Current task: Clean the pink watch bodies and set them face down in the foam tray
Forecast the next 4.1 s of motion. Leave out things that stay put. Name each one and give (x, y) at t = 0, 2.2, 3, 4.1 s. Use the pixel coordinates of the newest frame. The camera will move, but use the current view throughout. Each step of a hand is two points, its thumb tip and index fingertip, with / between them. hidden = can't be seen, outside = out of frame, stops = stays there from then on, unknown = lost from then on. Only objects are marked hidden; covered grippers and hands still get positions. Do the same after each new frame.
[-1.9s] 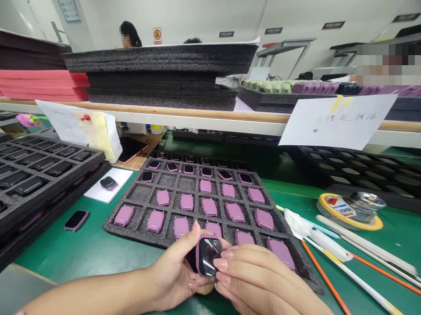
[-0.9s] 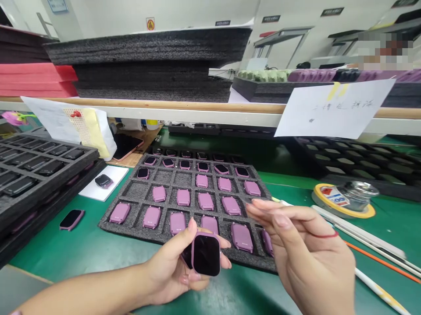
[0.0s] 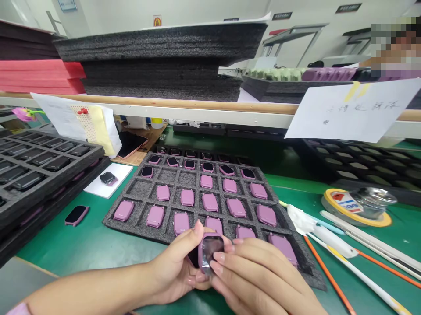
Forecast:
pink watch body: (211, 254) (186, 177) stops
pink watch body: (194, 256) hidden (212, 254) (211, 254)
clear screen film: hidden hidden (238, 205) (214, 250)

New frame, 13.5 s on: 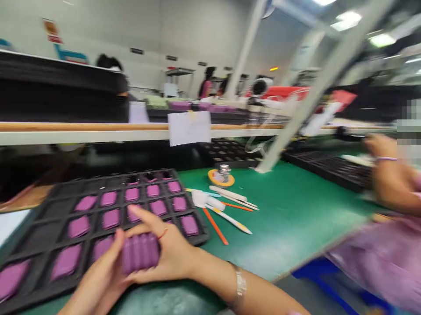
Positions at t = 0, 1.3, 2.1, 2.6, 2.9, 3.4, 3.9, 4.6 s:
stack of pink watch bodies: (140, 252) (140, 251) (136, 254) (135, 258) (133, 255) (124, 258) (118, 240) (131, 236)
orange cleaning stick: (215, 226) (215, 226) (215, 226) (215, 226) (215, 226) (215, 226) (209, 220) (226, 162)
right hand: (120, 292)/(124, 208) (128, 273)/(133, 206) (121, 279)/(127, 238) (118, 284)/(124, 243) (111, 292)/(123, 241) (116, 306)/(127, 238) (215, 220)/(215, 225) (211, 161)/(217, 171)

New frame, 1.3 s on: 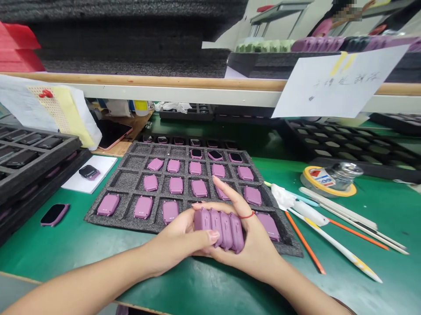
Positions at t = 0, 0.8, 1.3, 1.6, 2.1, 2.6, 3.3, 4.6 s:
stack of pink watch bodies: (219, 230) (218, 233) (219, 238) (216, 233) (207, 232) (189, 206) (204, 209) (207, 210)
orange cleaning stick: (305, 242) (305, 242) (305, 242) (305, 242) (305, 242) (298, 228) (380, 154) (261, 222)
left hand: (226, 234)/(221, 219) (208, 204)/(218, 208) (211, 209)/(219, 213) (205, 203)/(217, 213) (218, 224)/(215, 209) (203, 203)/(201, 192) (227, 205)/(213, 202) (233, 203)/(210, 205)
right hand: (201, 244)/(216, 178) (195, 247)/(210, 212) (194, 251)/(210, 217) (190, 256)/(206, 213) (201, 278)/(217, 215) (313, 233)/(319, 241) (342, 147)/(345, 166) (228, 224)/(230, 234)

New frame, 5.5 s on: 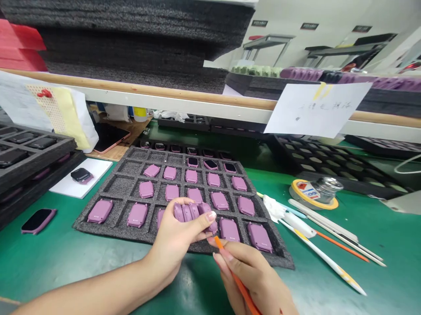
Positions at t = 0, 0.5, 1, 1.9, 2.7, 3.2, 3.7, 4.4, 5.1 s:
orange cleaning stick: (238, 282) (227, 272) (228, 273) (228, 276) (230, 275) (237, 277) (233, 277) (235, 277) (231, 279)
left hand: (221, 209)/(194, 205) (220, 214)/(192, 204) (218, 216)/(192, 205) (218, 216)/(194, 205) (219, 219)/(197, 207) stops
right hand: (224, 262)/(219, 258) (215, 249)/(208, 253) (216, 249)/(209, 256) (216, 257)/(211, 258) (218, 251)/(215, 260) (220, 252)/(218, 263) (221, 254)/(219, 265) (221, 253)/(219, 266) (219, 257)/(215, 263)

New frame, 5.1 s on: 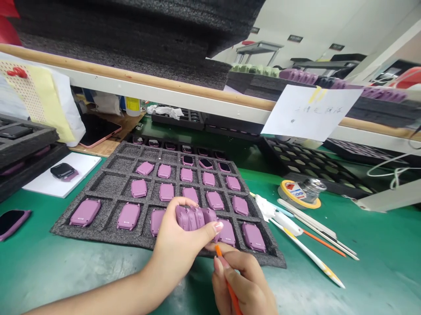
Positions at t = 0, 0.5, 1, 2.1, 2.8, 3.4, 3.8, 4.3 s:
orange cleaning stick: (230, 284) (228, 280) (311, 234) (293, 260) stops
white-handled cleaning tool: (287, 223) (287, 223) (287, 223) (235, 256) (248, 250) (240, 256) (278, 262) (285, 240)
left hand: (219, 220)/(194, 207) (219, 221)/(196, 208) (225, 218)/(194, 208) (220, 220)/(195, 208) (230, 223)/(195, 208) (230, 219)/(196, 207) (226, 219)/(194, 207) (219, 217)/(193, 203)
right hand: (217, 261)/(213, 268) (219, 258)/(217, 269) (291, 244)/(290, 259) (225, 239)/(221, 243) (238, 241)/(235, 243) (232, 241)/(230, 247) (275, 250)/(273, 250) (291, 206)/(290, 207)

